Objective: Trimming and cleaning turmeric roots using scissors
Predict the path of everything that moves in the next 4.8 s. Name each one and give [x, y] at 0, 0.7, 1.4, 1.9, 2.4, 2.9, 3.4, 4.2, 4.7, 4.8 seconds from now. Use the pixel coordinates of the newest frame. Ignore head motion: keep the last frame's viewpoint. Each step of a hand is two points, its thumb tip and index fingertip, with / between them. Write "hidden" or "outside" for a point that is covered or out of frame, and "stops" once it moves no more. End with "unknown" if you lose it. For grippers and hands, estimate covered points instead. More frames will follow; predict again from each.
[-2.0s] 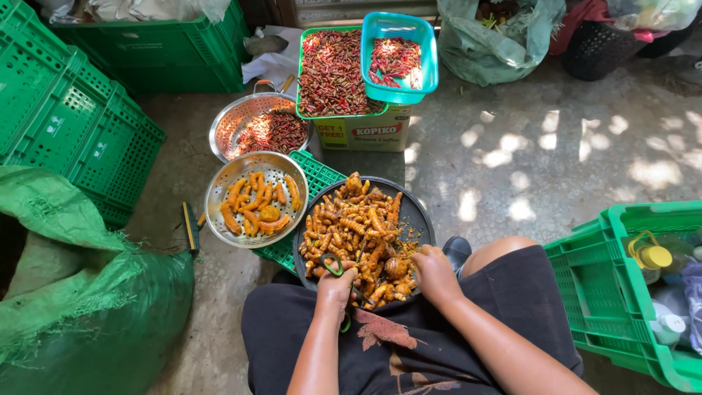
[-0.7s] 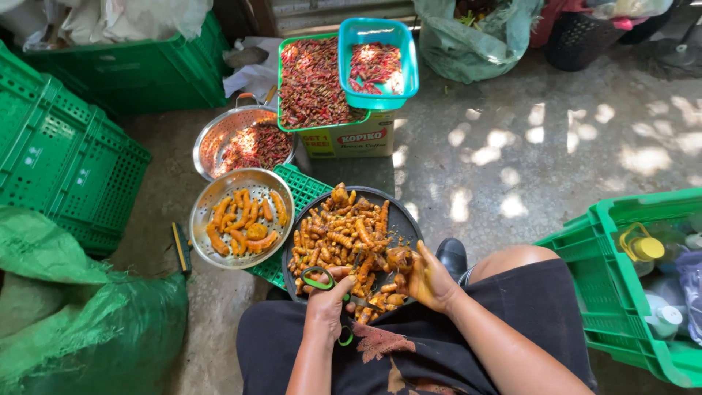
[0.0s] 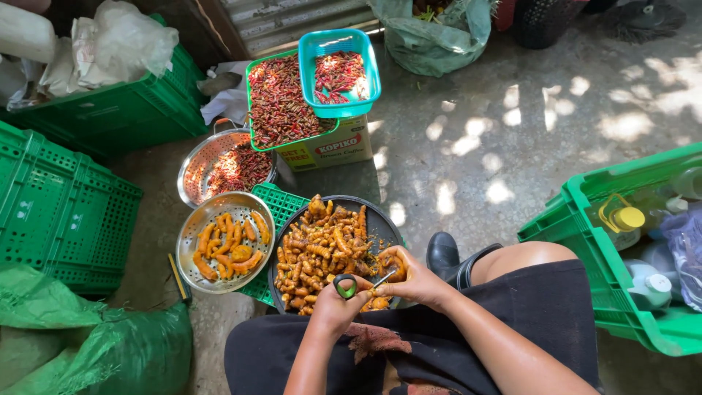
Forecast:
left hand: [367, 293]/[371, 291] [371, 298]/[372, 296] [373, 292]/[376, 288] [375, 293]/[372, 290] [376, 289]/[376, 285] [374, 289]/[377, 284] [375, 291]/[375, 290] [378, 287]/[376, 283] [382, 283]/[381, 276] [381, 284]/[382, 275]
right hand: [376, 292]/[380, 260] [378, 300]/[379, 279] [379, 288]/[381, 257] [378, 289]/[382, 260] [375, 279]/[384, 256] [378, 279]/[388, 257] [377, 286]/[381, 260] [377, 285]/[380, 252] [382, 272]/[391, 255] [382, 272]/[391, 254]

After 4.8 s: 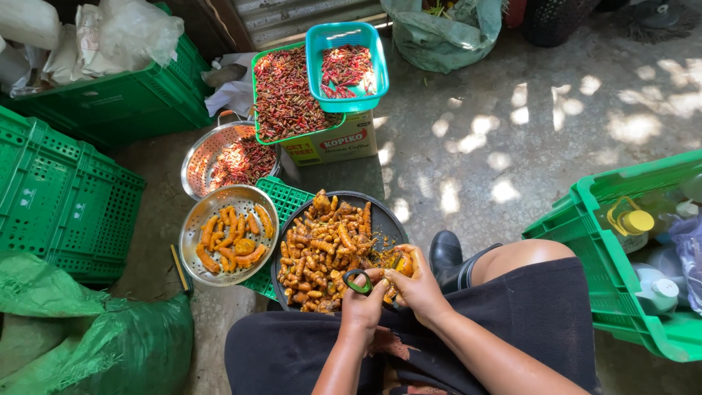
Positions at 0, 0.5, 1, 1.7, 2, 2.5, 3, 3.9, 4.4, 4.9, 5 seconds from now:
green and black scissors: [366, 283] [359, 284] [364, 280] [371, 279] [364, 278] [371, 277] [378, 280] [368, 275] [376, 273] stops
right hand: [386, 270]/[395, 253] [382, 280]/[383, 263] [385, 262]/[397, 253] [390, 264]/[403, 248] [391, 269]/[399, 245] [390, 280]/[394, 250] [389, 279]/[396, 259] [394, 278]/[391, 246] [389, 271]/[397, 255] [388, 271]/[395, 245] [390, 268]/[398, 246]

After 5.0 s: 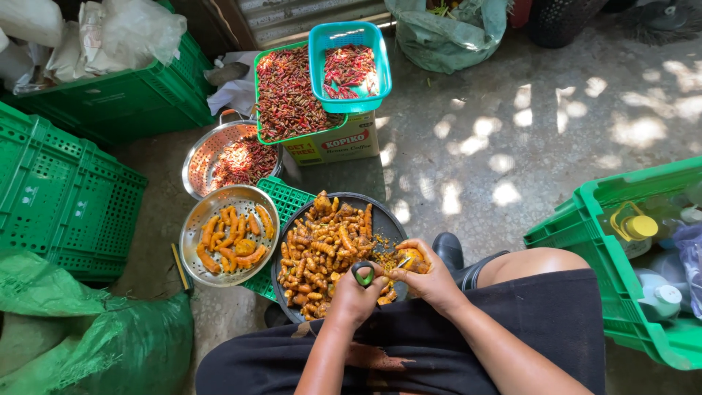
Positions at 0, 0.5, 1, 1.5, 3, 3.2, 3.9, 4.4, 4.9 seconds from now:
green and black scissors: [375, 274] [375, 277] [388, 278] [368, 278] [376, 281] [381, 284] [371, 279] [375, 289] [371, 284]
right hand: [391, 272]/[399, 250] [392, 262]/[405, 251] [399, 263]/[410, 259] [422, 238]/[400, 240] [402, 272]/[401, 254] [402, 264]/[406, 248] [406, 276]/[395, 248] [393, 271]/[398, 256] [398, 276]/[402, 254]

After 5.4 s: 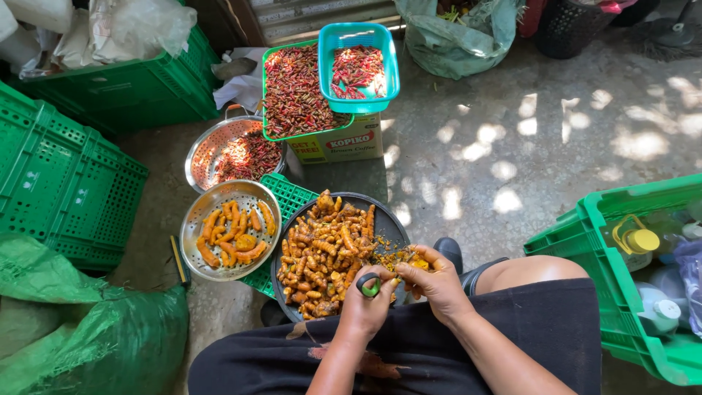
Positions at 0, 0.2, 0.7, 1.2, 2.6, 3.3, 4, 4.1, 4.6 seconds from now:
left hand: [394, 282]/[394, 284] [387, 286]/[386, 284] [394, 282]/[391, 287] [389, 287]/[387, 287] [382, 275]/[382, 272] [390, 291]/[391, 292] [392, 286]/[390, 286] [392, 288]/[392, 288] [391, 282]/[391, 280]
right hand: [399, 267]/[406, 253] [398, 275]/[403, 260] [399, 272]/[404, 262] [401, 280]/[408, 260] [424, 246]/[402, 247] [394, 289]/[394, 263] [395, 280]/[401, 259] [394, 286]/[396, 262] [396, 272]/[403, 260]

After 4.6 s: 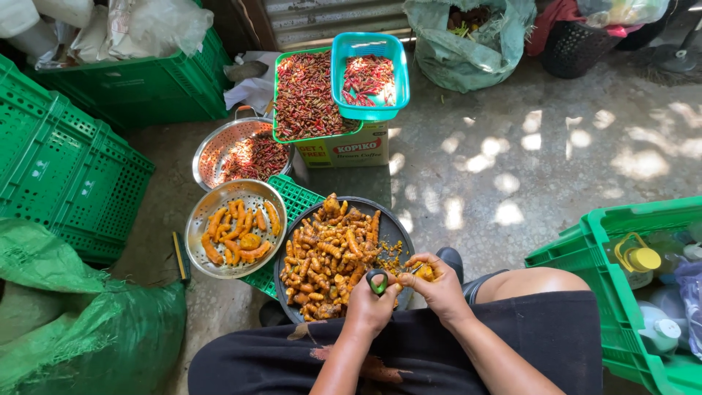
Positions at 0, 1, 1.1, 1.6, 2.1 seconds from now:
green and black scissors: [387, 280] [386, 281] [392, 281] [368, 280] [378, 286]
left hand: [397, 286]/[397, 284] [394, 286]/[394, 284] [390, 286]/[394, 285] [378, 279]/[381, 276] [395, 290]/[394, 293]

